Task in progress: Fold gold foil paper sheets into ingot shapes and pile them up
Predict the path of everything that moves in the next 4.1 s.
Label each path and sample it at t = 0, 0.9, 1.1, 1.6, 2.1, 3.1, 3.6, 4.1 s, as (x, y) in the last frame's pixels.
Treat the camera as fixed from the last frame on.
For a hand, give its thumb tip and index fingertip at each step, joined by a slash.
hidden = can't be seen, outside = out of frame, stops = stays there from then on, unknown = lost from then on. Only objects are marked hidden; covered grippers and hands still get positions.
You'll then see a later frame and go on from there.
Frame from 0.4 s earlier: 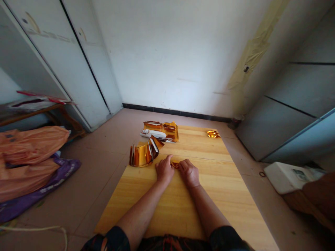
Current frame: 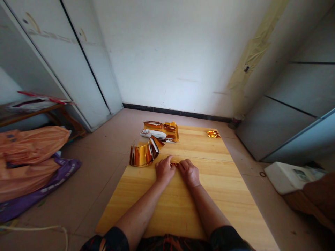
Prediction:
gold foil paper ingot: (175, 163) (176, 162) (175, 161) (175, 161) (175, 163) (177, 164) (178, 160) (187, 157)
left hand: (172, 166)/(172, 157) (172, 165)/(173, 158) (172, 165)/(173, 158) (172, 164)/(173, 159) (176, 165)/(170, 151) (176, 166)/(172, 152) (177, 162)/(169, 150) (182, 164)/(173, 151)
right hand: (180, 163)/(180, 167) (183, 165)/(179, 163) (183, 165)/(179, 164) (181, 164)/(178, 165) (182, 163)/(179, 165) (183, 162)/(181, 164) (186, 164)/(186, 165) (196, 158)/(195, 161)

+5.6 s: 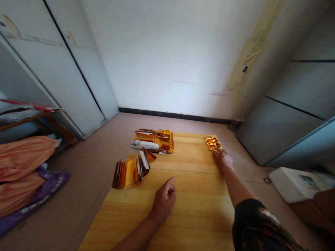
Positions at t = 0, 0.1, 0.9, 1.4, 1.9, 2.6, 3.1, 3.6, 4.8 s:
gold foil sheet with white back: hidden hidden hidden hidden (131, 164) (131, 165) (130, 166) (132, 166) (163, 185)
left hand: (173, 193)/(175, 179) (173, 193)/(175, 179) (173, 193)/(176, 179) (168, 193)/(173, 193) (139, 170)/(140, 173) (140, 170)/(139, 175) (139, 169)/(134, 179) (131, 167)/(132, 177) (157, 181)/(156, 186)

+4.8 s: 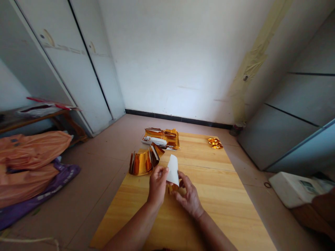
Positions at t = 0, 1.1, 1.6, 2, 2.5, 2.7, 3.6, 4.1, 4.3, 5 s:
gold foil sheet with white back: (172, 173) (179, 186) (177, 190) (177, 185) (175, 180) stops
left hand: (169, 168)/(167, 173) (172, 189)/(177, 184) (168, 200)/(172, 199) (173, 193)/(175, 194) (172, 182)/(172, 168) (171, 182)/(172, 167) (169, 178)/(171, 175) (167, 181)/(171, 175) (167, 181)/(171, 174) (166, 179)/(168, 174)
right hand: (176, 190)/(179, 172) (185, 177)/(180, 170) (193, 184)/(186, 177) (187, 194)/(181, 184) (183, 177)/(181, 177) (183, 178)/(181, 172) (183, 178)/(182, 174) stops

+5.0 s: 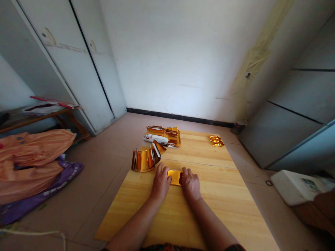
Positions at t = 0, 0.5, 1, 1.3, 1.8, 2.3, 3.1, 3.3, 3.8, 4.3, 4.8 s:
left hand: (167, 175)/(170, 171) (174, 180)/(176, 172) (172, 178)/(176, 170) (172, 178)/(178, 170) (174, 178)/(178, 173) (174, 178)/(178, 172) (173, 181)/(177, 174) (173, 186)/(177, 178) (172, 184)/(177, 178) (173, 184)/(177, 179) (176, 183)/(178, 183)
right hand: (184, 175)/(183, 172) (182, 173)/(183, 174) (182, 173)/(183, 174) (182, 173)/(183, 174) (181, 176)/(181, 177) (178, 185)/(176, 179) (186, 192)/(184, 186) (187, 191)/(184, 187) (187, 191)/(184, 187) (190, 186)/(186, 181) (185, 180)/(183, 174)

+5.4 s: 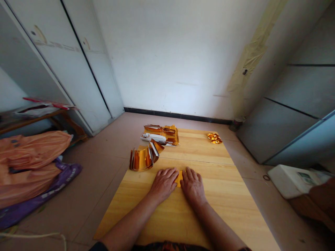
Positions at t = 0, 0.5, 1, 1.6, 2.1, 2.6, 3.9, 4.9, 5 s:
left hand: (176, 182)/(180, 173) (176, 182)/(179, 172) (176, 184)/(179, 177) (173, 178)/(175, 177) (174, 171)/(172, 174) (174, 170)/(171, 172) (176, 172)/(176, 173) (175, 181)/(179, 177) (174, 185)/(177, 177)
right hand: (183, 178)/(182, 171) (184, 180)/(183, 172) (183, 180)/(183, 171) (184, 179)/(184, 184) (186, 172)/(186, 169) (186, 169)/(186, 172) (180, 177)/(178, 178) (189, 183)/(187, 184) (188, 183)/(186, 183)

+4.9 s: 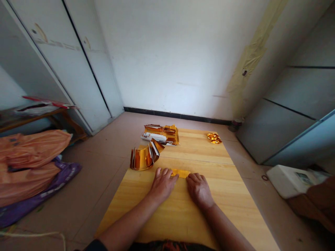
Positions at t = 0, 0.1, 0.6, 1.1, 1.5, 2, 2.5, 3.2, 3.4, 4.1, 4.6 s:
gold foil sheet with white back: (180, 174) (179, 174) (179, 173) (179, 163) (181, 163) (183, 165) (182, 165) (180, 162) stops
left hand: (175, 181)/(179, 176) (174, 184)/(178, 177) (177, 183)/(177, 178) (177, 171)/(180, 167) (180, 174)/(182, 163) (178, 169)/(182, 164) (173, 167)/(178, 165) (174, 166)/(176, 167) (173, 166)/(176, 168) (172, 164)/(170, 164) (171, 163)/(169, 163)
right hand: (189, 182)/(187, 183) (188, 182)/(186, 182) (183, 181)/(183, 175) (180, 177)/(180, 164) (182, 177)/(182, 164) (188, 167)/(186, 163) (190, 166)/(186, 164) (188, 166)/(187, 169) (187, 165)/(187, 167) stops

